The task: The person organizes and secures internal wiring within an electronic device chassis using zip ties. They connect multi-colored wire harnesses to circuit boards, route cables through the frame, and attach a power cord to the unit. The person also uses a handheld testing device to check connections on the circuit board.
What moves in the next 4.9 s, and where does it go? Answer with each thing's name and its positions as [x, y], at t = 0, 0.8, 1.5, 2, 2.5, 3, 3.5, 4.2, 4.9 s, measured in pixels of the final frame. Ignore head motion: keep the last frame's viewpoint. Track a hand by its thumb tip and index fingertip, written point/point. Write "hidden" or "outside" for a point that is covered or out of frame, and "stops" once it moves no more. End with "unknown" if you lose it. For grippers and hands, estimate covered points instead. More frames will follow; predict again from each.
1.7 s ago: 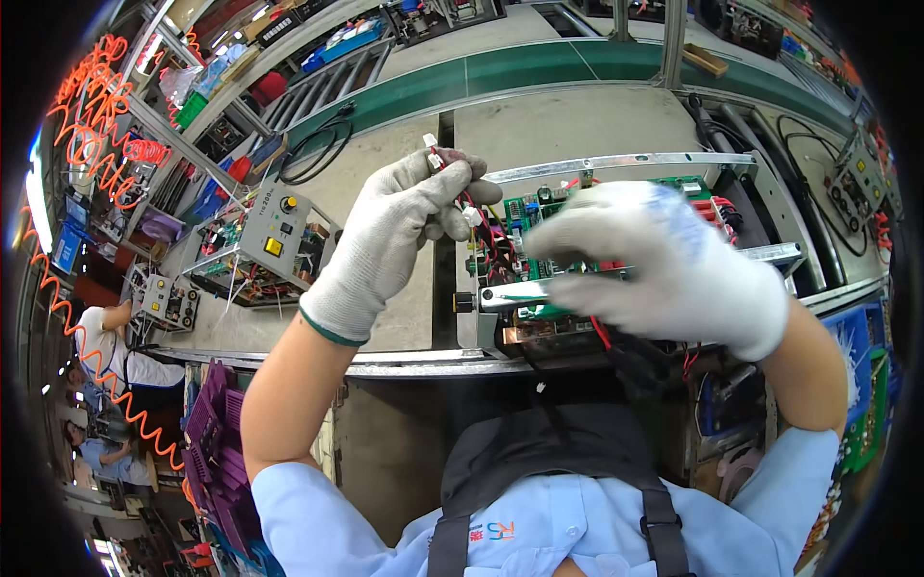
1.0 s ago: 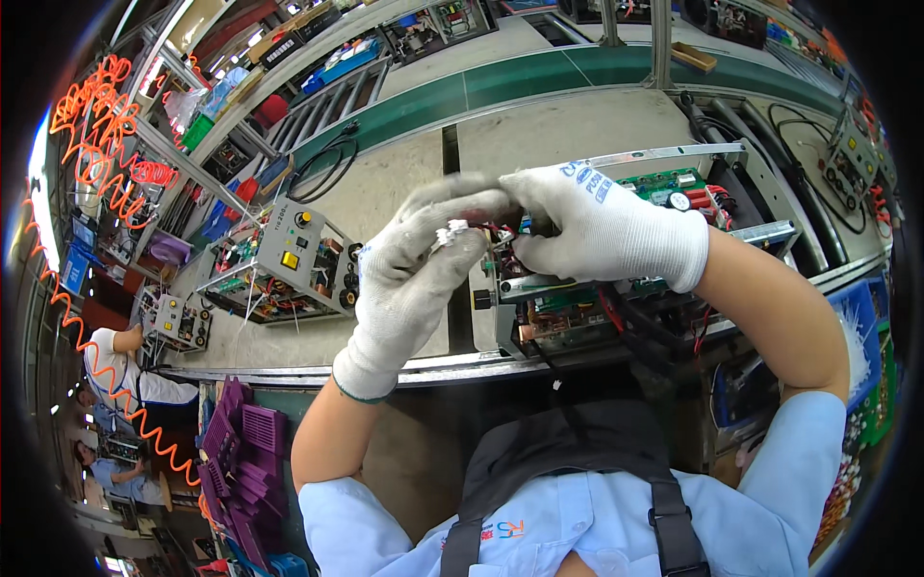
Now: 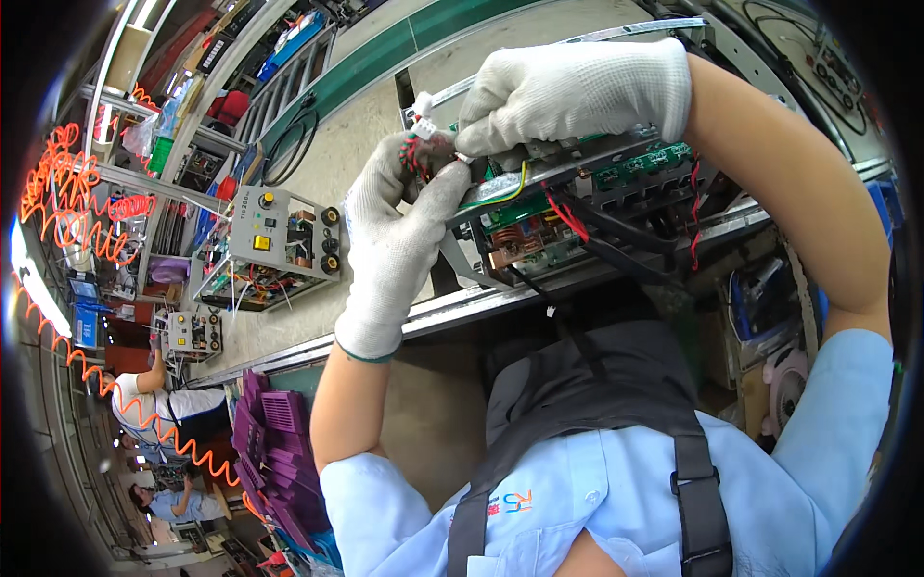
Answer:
open grey welding machine chassis: [585, 173] [585, 173] [585, 173] [585, 173] [585, 173] [585, 173] [585, 173] [565, 164] [565, 159]
multi-colored wire harness with white connectors: [424, 144] [433, 131] [442, 116] [459, 132] [469, 124] [443, 102] [429, 153] [415, 168] [409, 166]
left hand: [459, 167]/[451, 142] [453, 173]/[455, 160] [429, 180]/[426, 176] [449, 184]/[450, 179] [462, 153]/[469, 142] [439, 117]/[457, 112] [472, 245]/[454, 233] [497, 207]/[475, 199] [539, 229]/[539, 206]
right hand: [462, 154]/[489, 154] [533, 291]/[509, 233] [535, 290]/[512, 268] [546, 290]/[492, 234] [509, 126]/[504, 98] [511, 116]/[485, 96] [482, 155]/[460, 138] [486, 195]/[417, 137] [514, 189]/[421, 108]

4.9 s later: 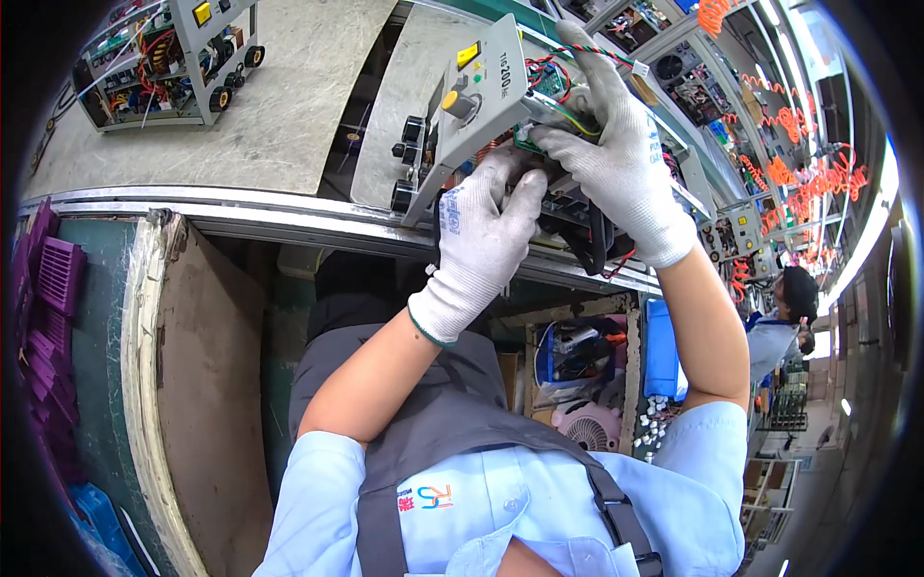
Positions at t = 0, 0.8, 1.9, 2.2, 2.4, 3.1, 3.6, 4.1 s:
left hand: [540, 178]/[538, 164] [510, 185]/[503, 146] [514, 188]/[515, 141] [519, 186]/[523, 133] [513, 183]/[520, 130] [508, 188]/[518, 137] [522, 193]/[512, 140] [519, 194]/[513, 136]
right hand: [551, 136]/[564, 34] [534, 134]/[548, 31] [554, 134]/[560, 42] [557, 138]/[570, 44] [556, 138]/[571, 40] [547, 131]/[588, 41] [552, 138]/[577, 50] [546, 133]/[552, 54]

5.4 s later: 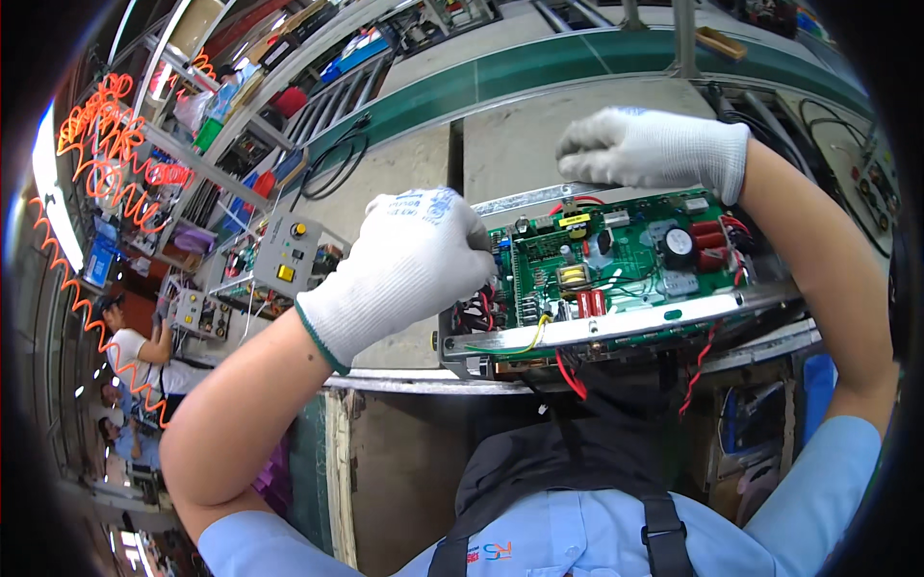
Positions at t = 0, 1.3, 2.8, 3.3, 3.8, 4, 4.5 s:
open grey welding machine chassis: [606, 281] [606, 305] stops
black sleeved cable with white plug: hidden [515, 403] [464, 325] [464, 321] [528, 393] [541, 391] [527, 384]
left hand: [479, 258]/[465, 256] [445, 356]/[444, 346] [449, 306]/[451, 308] [448, 310]/[458, 319] [531, 423]/[537, 418] [553, 425]/[556, 414] [563, 431]/[569, 419]
right hand: [577, 164]/[576, 155] [633, 479]/[618, 453] [541, 394]/[537, 379] [504, 409]/[519, 366] [584, 441]/[575, 440] [588, 449]/[580, 440] [581, 440]/[568, 413]

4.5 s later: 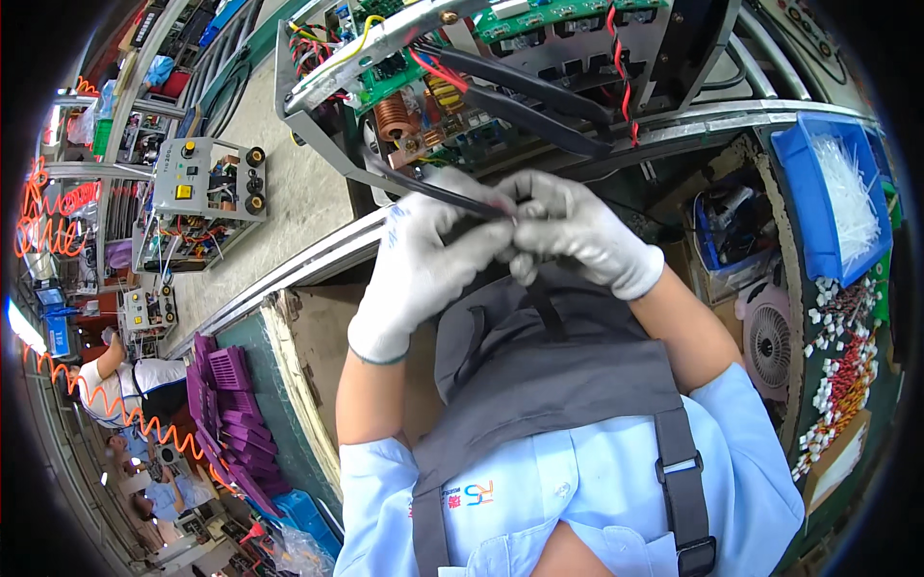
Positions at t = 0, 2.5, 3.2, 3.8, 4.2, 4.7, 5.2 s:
open grey welding machine chassis: [498, 72] [435, 48] [390, 39] [413, 52] [450, 46] [463, 39] [463, 39]
black sleeved cable with white plug: [440, 195] [343, 141] stops
red and black twisted wire with white connector: hidden hidden hidden [864, 330] [808, 305] [468, 225] [463, 154]
left hand: [493, 222]/[495, 206] [349, 136]/[308, 134] [326, 127]/[307, 113] [319, 138]/[300, 131] [352, 154]/[304, 145] [445, 259]/[430, 246] [429, 220]/[418, 205]
right hand: [516, 221]/[494, 205] [600, 2]/outside [873, 396]/[868, 403] [878, 328]/[874, 331] unknown

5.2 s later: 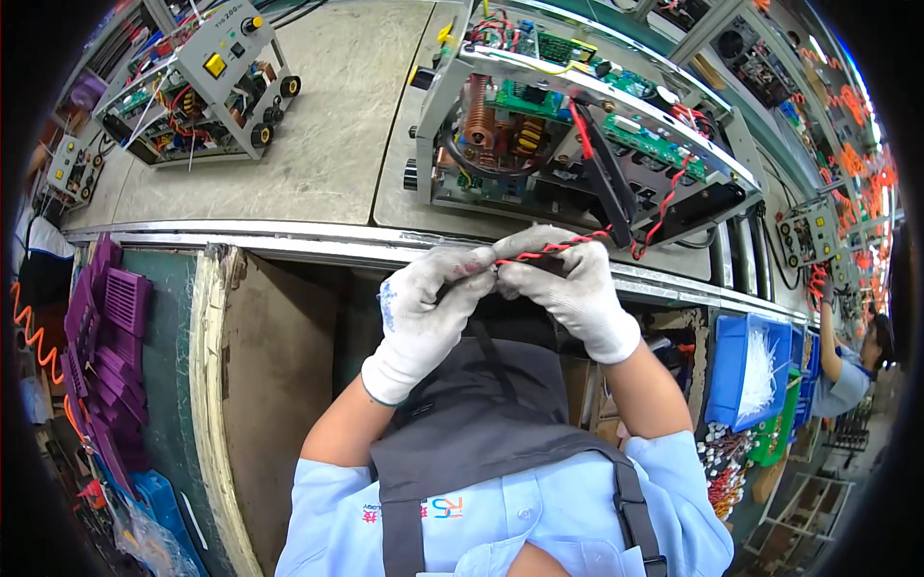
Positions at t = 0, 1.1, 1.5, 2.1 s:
open grey welding machine chassis: [570, 133] [582, 135] [578, 140] [596, 152]
red and black twisted wire with white connector: [556, 247] [604, 191] [607, 192] [551, 226]
left hand: [480, 277]/[480, 259] [453, 185]/[429, 145] [450, 178]/[440, 153] [503, 248]/[511, 237]
right hand: [505, 266]/[502, 256] [573, 189]/[566, 171] [572, 187]/[563, 168] [529, 292]/[532, 258]

